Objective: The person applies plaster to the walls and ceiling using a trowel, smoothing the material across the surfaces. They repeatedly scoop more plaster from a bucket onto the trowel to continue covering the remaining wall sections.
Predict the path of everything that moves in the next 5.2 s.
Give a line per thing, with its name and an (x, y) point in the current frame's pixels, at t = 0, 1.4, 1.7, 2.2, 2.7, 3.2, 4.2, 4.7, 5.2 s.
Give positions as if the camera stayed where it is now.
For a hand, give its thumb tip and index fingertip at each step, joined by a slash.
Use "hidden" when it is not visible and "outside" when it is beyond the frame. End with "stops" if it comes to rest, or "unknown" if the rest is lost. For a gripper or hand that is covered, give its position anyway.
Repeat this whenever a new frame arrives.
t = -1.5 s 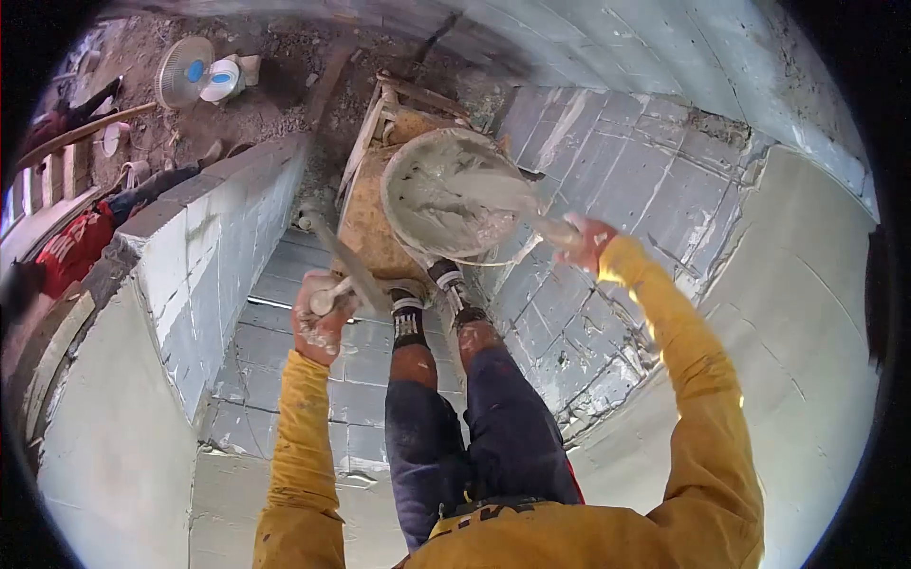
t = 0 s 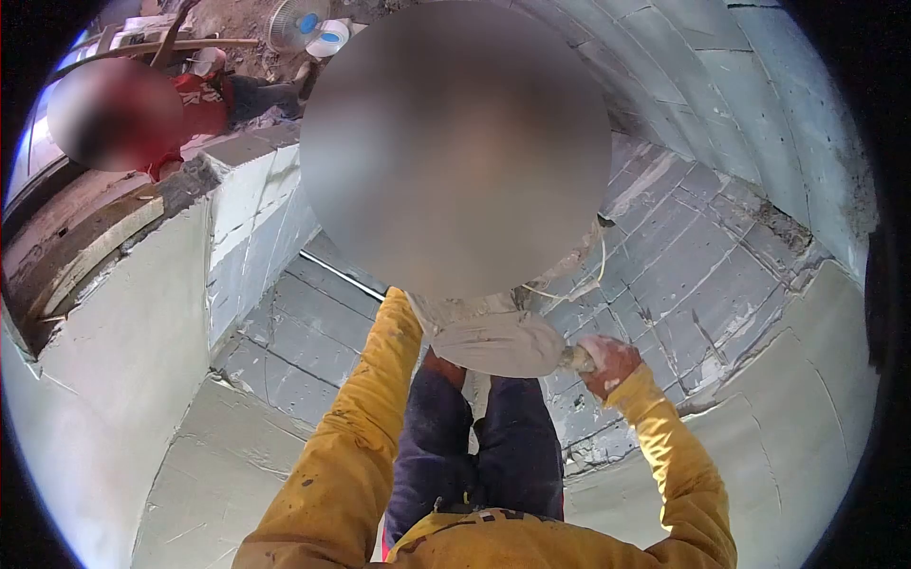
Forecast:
rectangular steel finishing trowel: (463, 304) (466, 331) (452, 327) (448, 263) (484, 281) (423, 220) (423, 255) (424, 233) (431, 224)
rounded mason's trowel: (512, 346) (567, 221) (554, 164) (564, 269) (521, 279) (541, 299) (573, 174) (555, 227) (543, 257)
left hand: (418, 231)/(431, 218) (449, 336)/(456, 322) (436, 336)/(440, 319) (411, 247)/(428, 253) (439, 258)/(447, 255) (387, 215)/(410, 203) (394, 250)/(414, 246) (388, 237)/(408, 238) (396, 214)/(414, 210)
right hand: (577, 366)/(582, 346) (577, 269)/(564, 286) (555, 189)/(550, 206) (552, 355)/(576, 332) (519, 349)/(543, 330) (538, 397)/(565, 373) (565, 204)/(565, 219) (543, 313)/(567, 296) (580, 297)/(594, 262)

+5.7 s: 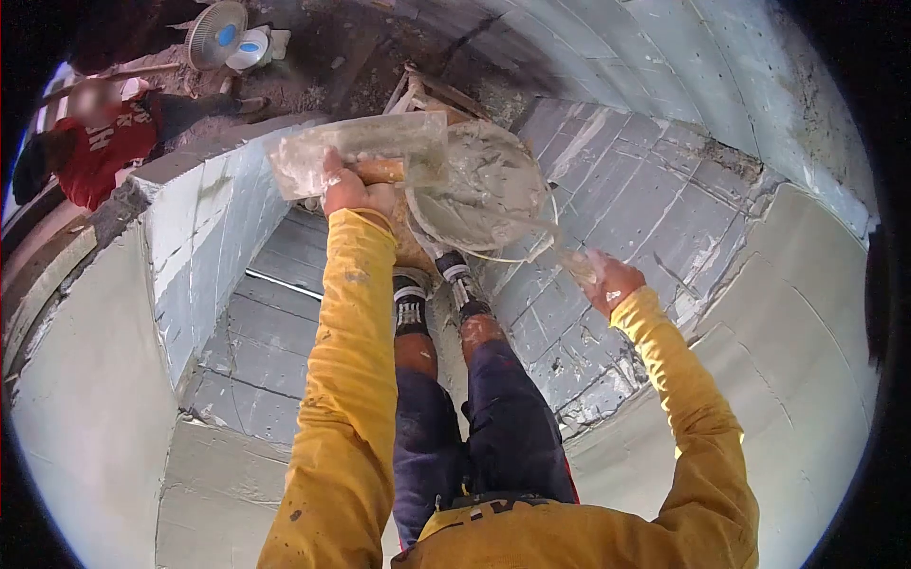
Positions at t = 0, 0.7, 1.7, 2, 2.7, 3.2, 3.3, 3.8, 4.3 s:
rectangular steel finishing trowel: (362, 156) (402, 210) (440, 279) (412, 273) (443, 299) (470, 310) (456, 309) (474, 324) (465, 323)
rounded mason's trowel: (498, 228) (501, 213) (499, 194) (515, 246) (502, 245) (446, 198) (476, 217) (463, 205) (427, 184)
left hand: (326, 154)/(343, 149) (387, 184)/(389, 192) (430, 308)/(405, 288) (406, 305)/(383, 273) (427, 323)/(441, 299) (470, 328)/(482, 319) (460, 320)/(467, 314) (475, 338)/(479, 333) (480, 349)/(479, 343)
right hand: (583, 279)/(588, 254) (592, 246)/(580, 209) (573, 236)/(565, 211) (602, 262)/(595, 236) (604, 240)/(580, 214) (553, 202)/(528, 179) (583, 201)/(555, 176) (568, 163)/(531, 144) (547, 179)/(519, 147)

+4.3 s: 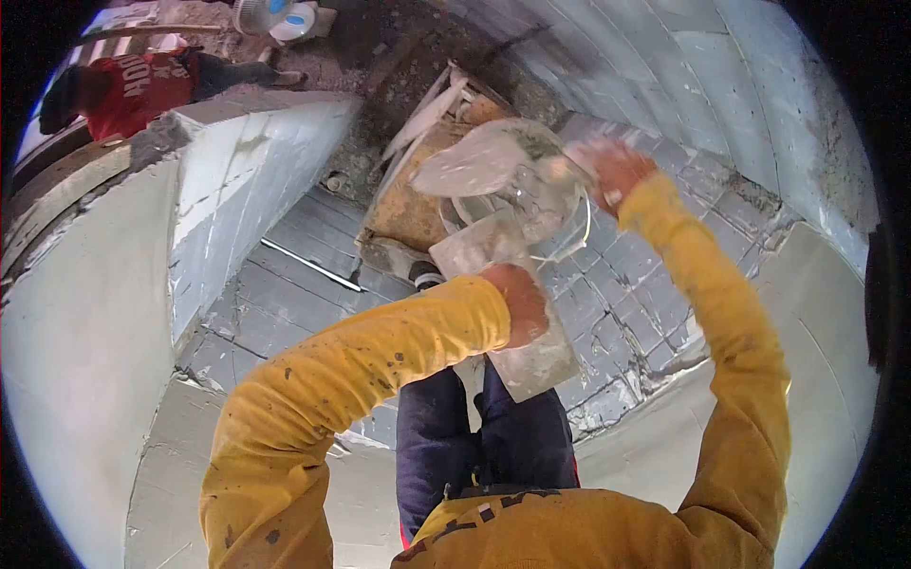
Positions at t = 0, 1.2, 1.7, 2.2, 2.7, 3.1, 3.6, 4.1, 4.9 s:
rectangular steel finishing trowel: (504, 304) (400, 226) (250, 347) (191, 348) (175, 346) (165, 360) (156, 376) (139, 407) (119, 486)
rounded mason's trowel: (484, 165) (430, 454) (392, 493) hidden hidden hidden hidden hidden hidden
left hand: (516, 331)/(514, 326) (449, 314)/(432, 282) (314, 451)/(300, 422) (491, 389)/(496, 382) (491, 389)/(503, 379) (505, 384)/(518, 373) (528, 364)/(539, 349) (524, 368)/(531, 360) (518, 364)/(527, 352)
right hand: (597, 179)/(576, 145) (439, 321)/(431, 289) (312, 412)/(309, 373) (220, 367)/(211, 346) (198, 358)/(190, 342) (191, 369)/(181, 353) (181, 383)/(170, 368) (169, 411)/(158, 396) (150, 481)/(136, 468)

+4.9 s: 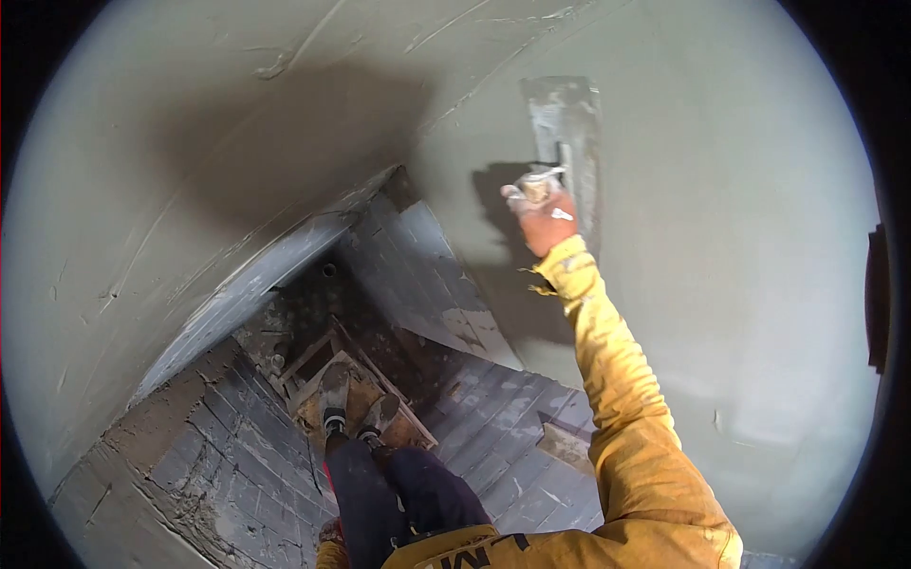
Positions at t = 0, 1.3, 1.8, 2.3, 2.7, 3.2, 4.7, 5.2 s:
rectangular steel finishing trowel: (567, 164) (434, 211) (470, 190) (500, 190) (488, 181) (453, 237) (575, 151) (718, 134)
left hand: (348, 520)/(345, 520) (347, 531)/(350, 531) (344, 517)/(347, 519) (342, 505)/(345, 508) (340, 503)/(343, 507) (338, 510)/(342, 513) (336, 515)/(341, 517) (339, 485)/(346, 489)
right hand: (505, 191)/(521, 190) (407, 232)/(418, 228) (429, 210)/(444, 212) (444, 213)/(459, 211) (448, 206)/(460, 203) (418, 259)/(431, 254) (513, 178)/(529, 172) (660, 148)/(672, 154)

